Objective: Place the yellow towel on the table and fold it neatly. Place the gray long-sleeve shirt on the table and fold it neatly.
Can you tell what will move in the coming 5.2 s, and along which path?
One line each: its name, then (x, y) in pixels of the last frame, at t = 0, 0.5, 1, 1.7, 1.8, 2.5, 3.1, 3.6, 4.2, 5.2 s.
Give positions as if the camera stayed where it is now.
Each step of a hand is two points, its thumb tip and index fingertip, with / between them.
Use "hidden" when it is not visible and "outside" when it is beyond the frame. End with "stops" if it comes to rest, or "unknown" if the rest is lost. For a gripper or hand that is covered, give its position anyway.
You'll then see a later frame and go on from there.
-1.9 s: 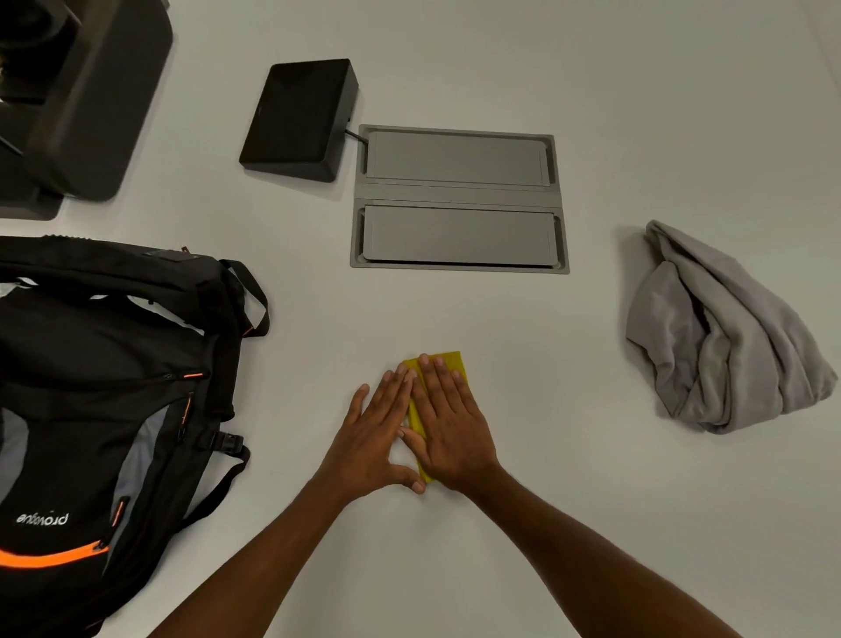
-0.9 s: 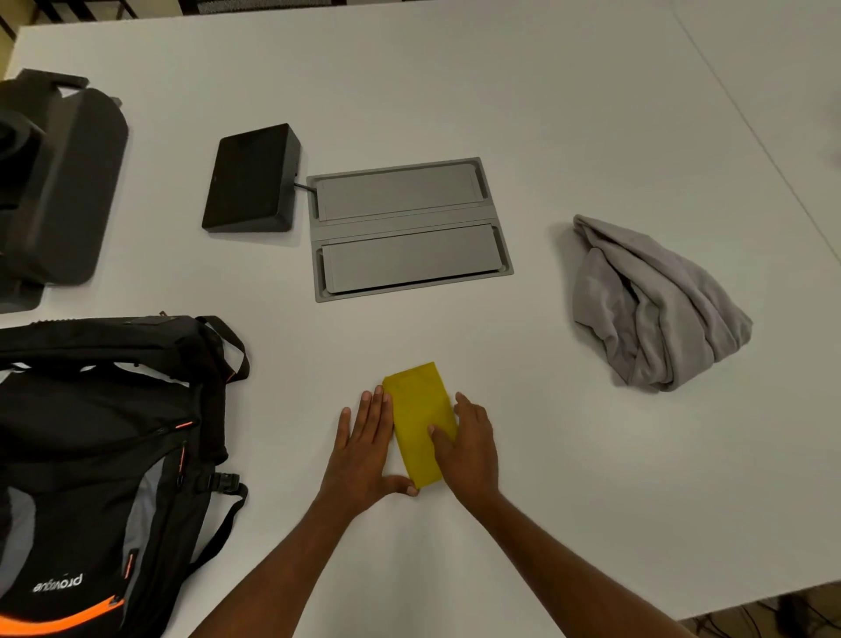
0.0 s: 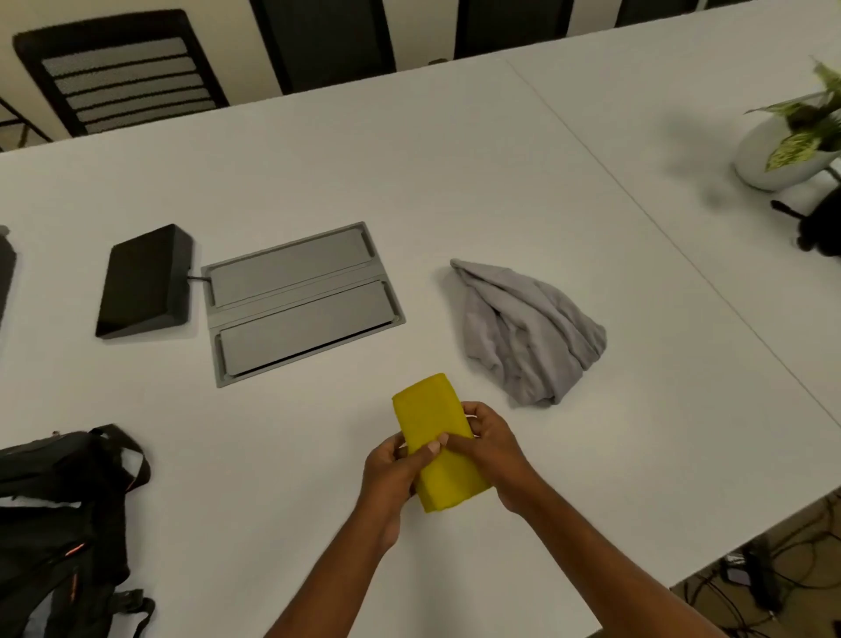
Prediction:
yellow towel: (440, 441) (567, 344) (614, 270) (590, 289) (591, 290) (600, 300) stops
gray long-sleeve shirt: (528, 334) (528, 334) (528, 334) (528, 334) (528, 334) (520, 338) (473, 376) (413, 427) (323, 503) (153, 449)
left hand: (448, 439)/(429, 430) (558, 346)/(535, 331) (605, 271)/(582, 261) (598, 292)/(584, 293) (596, 294)/(587, 293) (479, 307)/(484, 313) (356, 310)/(359, 322) (280, 264)/(321, 238) outside/(4, 184) unknown
right hand: (445, 429)/(456, 406) (571, 339)/(577, 313) (630, 271)/(632, 258) (599, 299)/(607, 289) (602, 300)/(614, 291) (513, 325)/(513, 317) (468, 431)/(459, 393) (371, 421)/(381, 319) (290, 429)/(339, 357) (395, 334)/(406, 306)

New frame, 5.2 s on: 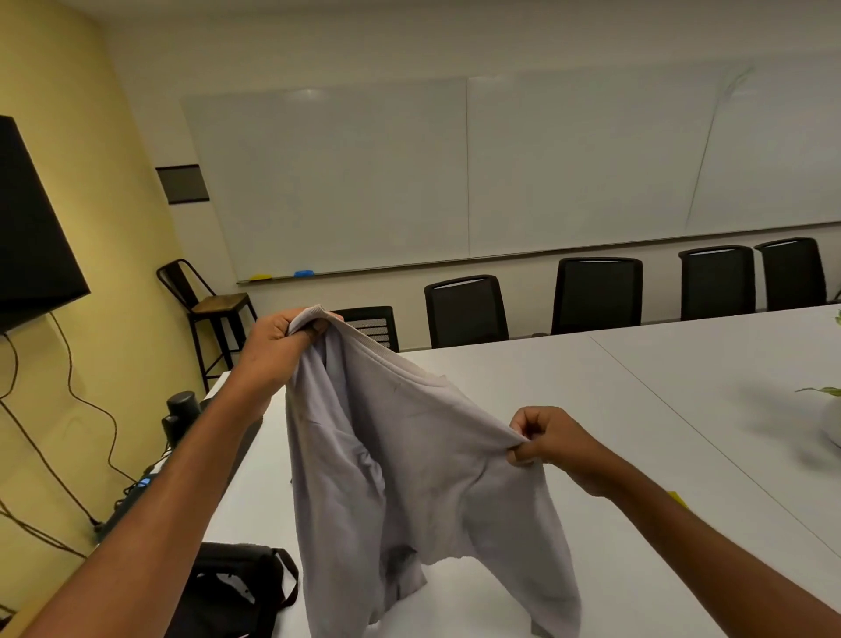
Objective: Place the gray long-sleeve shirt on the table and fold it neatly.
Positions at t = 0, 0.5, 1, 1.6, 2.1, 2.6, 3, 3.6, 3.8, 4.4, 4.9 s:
gray long-sleeve shirt: (420, 480) (422, 483) (433, 481) (445, 447) (428, 391) (430, 406) (503, 405) (602, 415) (560, 465) (442, 594) (460, 613)
left hand: (316, 324)/(332, 317) (314, 327)/(325, 328) (314, 331)/(271, 370) (255, 349)/(271, 343) (265, 283)/(256, 311) (301, 273)/(291, 288) (408, 295)/(399, 309) (575, 409)/(576, 422) (515, 496)/(516, 510) outside outside
right hand: (510, 461)/(516, 448) (503, 445)/(498, 446) (537, 372)/(532, 367) (580, 279)/(568, 272) (594, 261)/(600, 269) (603, 287)/(605, 285) (650, 278)/(653, 281) (608, 249)/(597, 250) (524, 310)/(515, 311) (373, 474)/(374, 466) (394, 551)/(399, 537)

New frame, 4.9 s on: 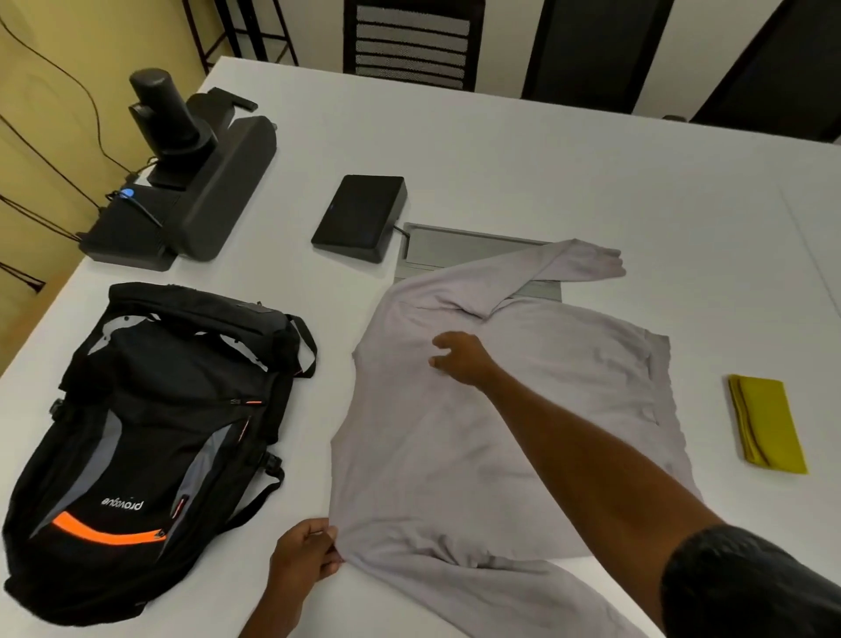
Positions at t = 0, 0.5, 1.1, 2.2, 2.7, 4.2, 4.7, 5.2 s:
gray long-sleeve shirt: (486, 428) (508, 428) (515, 433) (502, 460) (493, 456) (495, 453) (492, 448) (498, 457)
left hand: (330, 534)/(337, 534) (341, 526)/(340, 530) (342, 528)/(341, 532) (335, 539)/(299, 522) (523, 580)/(530, 513) outside/(601, 573) outside/(641, 580) outside/(669, 589)
right hand: (432, 362)/(439, 346) (664, 495)/(664, 491) (705, 526)/(712, 527) (708, 588)/(731, 590) (554, 441)/(563, 414) (597, 339)/(598, 340) (602, 351)/(608, 335) (658, 374)/(650, 366)

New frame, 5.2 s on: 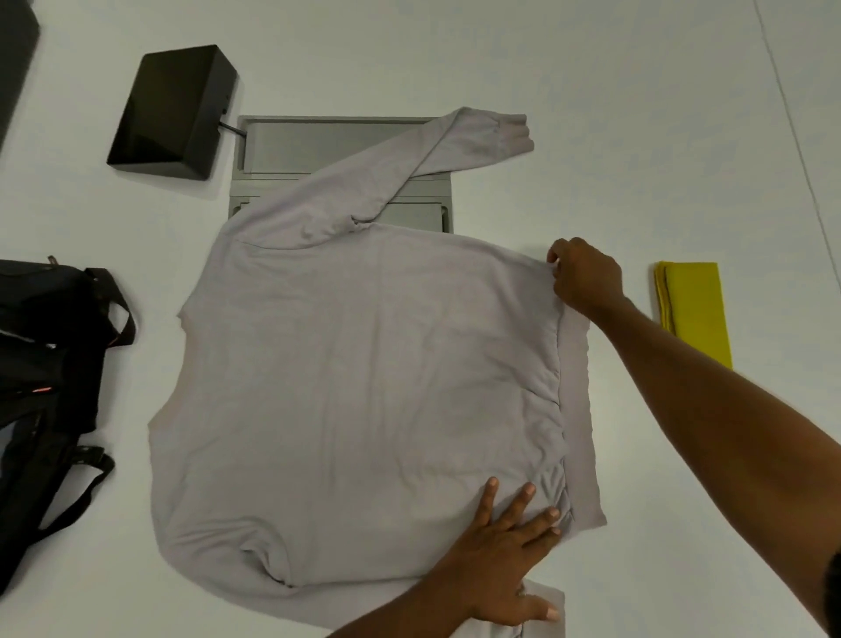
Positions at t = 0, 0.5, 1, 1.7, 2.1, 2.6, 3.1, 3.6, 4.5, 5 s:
gray long-sleeve shirt: (374, 401) (393, 402) (383, 405) (369, 405) (375, 403) (372, 391) (383, 373) (382, 369) (374, 372) (352, 394)
left hand: (550, 602)/(556, 519) (243, 495)/(245, 477) (166, 509)/(162, 524) (142, 529)/(142, 529) (126, 546)/(162, 510) (124, 515)/(150, 501) (159, 453)/(169, 455) (161, 447)/(160, 457) (133, 479)/(136, 477) (157, 479)/(149, 474)
right hand: (567, 276)/(558, 267) (579, 400)/(587, 375) (584, 523)/(592, 523) (607, 533)/(617, 528) (610, 539)/(595, 511) (610, 501)/(599, 486) (593, 444)/(595, 439) (591, 444)/(597, 440) (494, 624)/(515, 612) (507, 555)/(480, 550)

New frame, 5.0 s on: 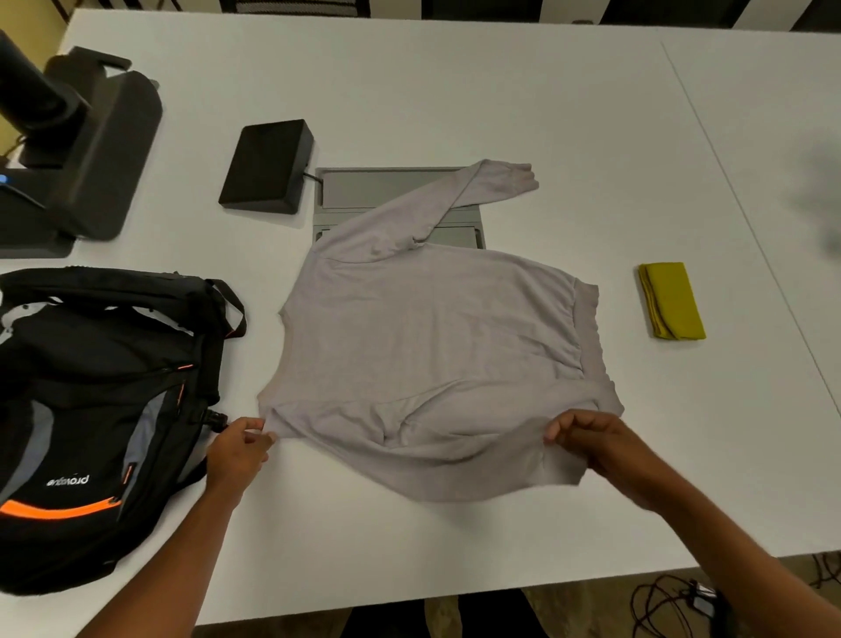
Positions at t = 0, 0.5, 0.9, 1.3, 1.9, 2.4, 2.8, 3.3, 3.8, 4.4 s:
gray long-sleeve shirt: (434, 355) (422, 344) (425, 338) (433, 341) (438, 340) (435, 342) (435, 342) (437, 339) stops
left hand: (272, 438)/(265, 435) (268, 433)/(263, 439) (268, 441)/(262, 445) (273, 434)/(261, 445) (277, 406)/(274, 413) (276, 417)/(270, 426) (270, 423)/(268, 430) (378, 432)/(351, 398) (436, 477)/(422, 421) (440, 478)/(428, 420)
right hand: (568, 445)/(550, 441) (514, 232)/(512, 233) (448, 153)/(449, 146) (476, 264)/(477, 252) (592, 405)/(594, 390) (601, 405)/(606, 388) (618, 411)/(618, 394) (512, 363)/(510, 362) (399, 383)/(404, 374) (450, 374)/(446, 368)

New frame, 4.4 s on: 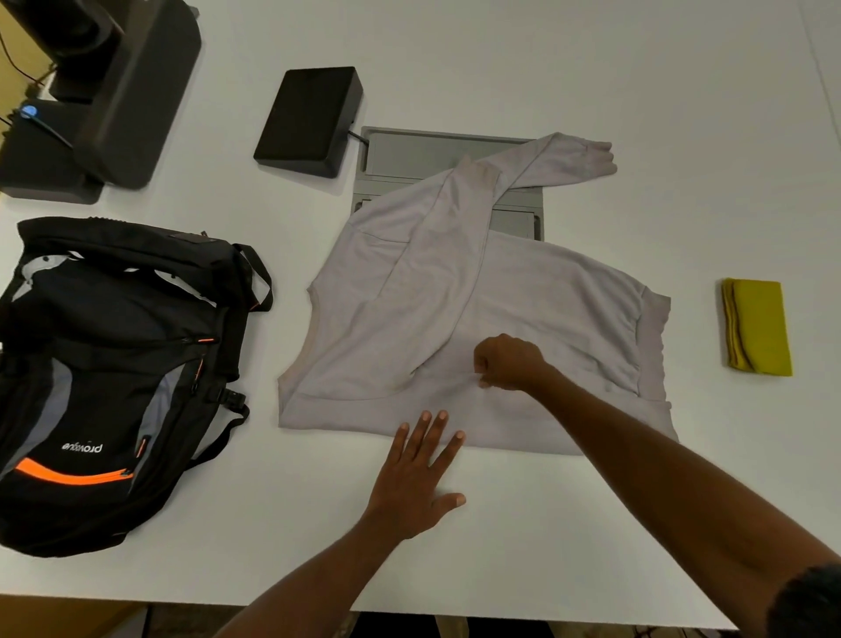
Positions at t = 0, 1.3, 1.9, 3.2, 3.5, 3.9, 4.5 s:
left hand: (464, 495)/(457, 431) (441, 424)/(434, 380) (386, 370)/(353, 337) (386, 369)/(354, 336) (352, 364)/(379, 380) (312, 367)/(358, 383) (337, 398)/(333, 391)
right hand: (487, 381)/(483, 373) (577, 427)/(597, 392) (501, 244)/(509, 231) (513, 152)/(503, 146) (544, 189)/(533, 166) (737, 332)/(725, 320) (655, 409)/(664, 403)

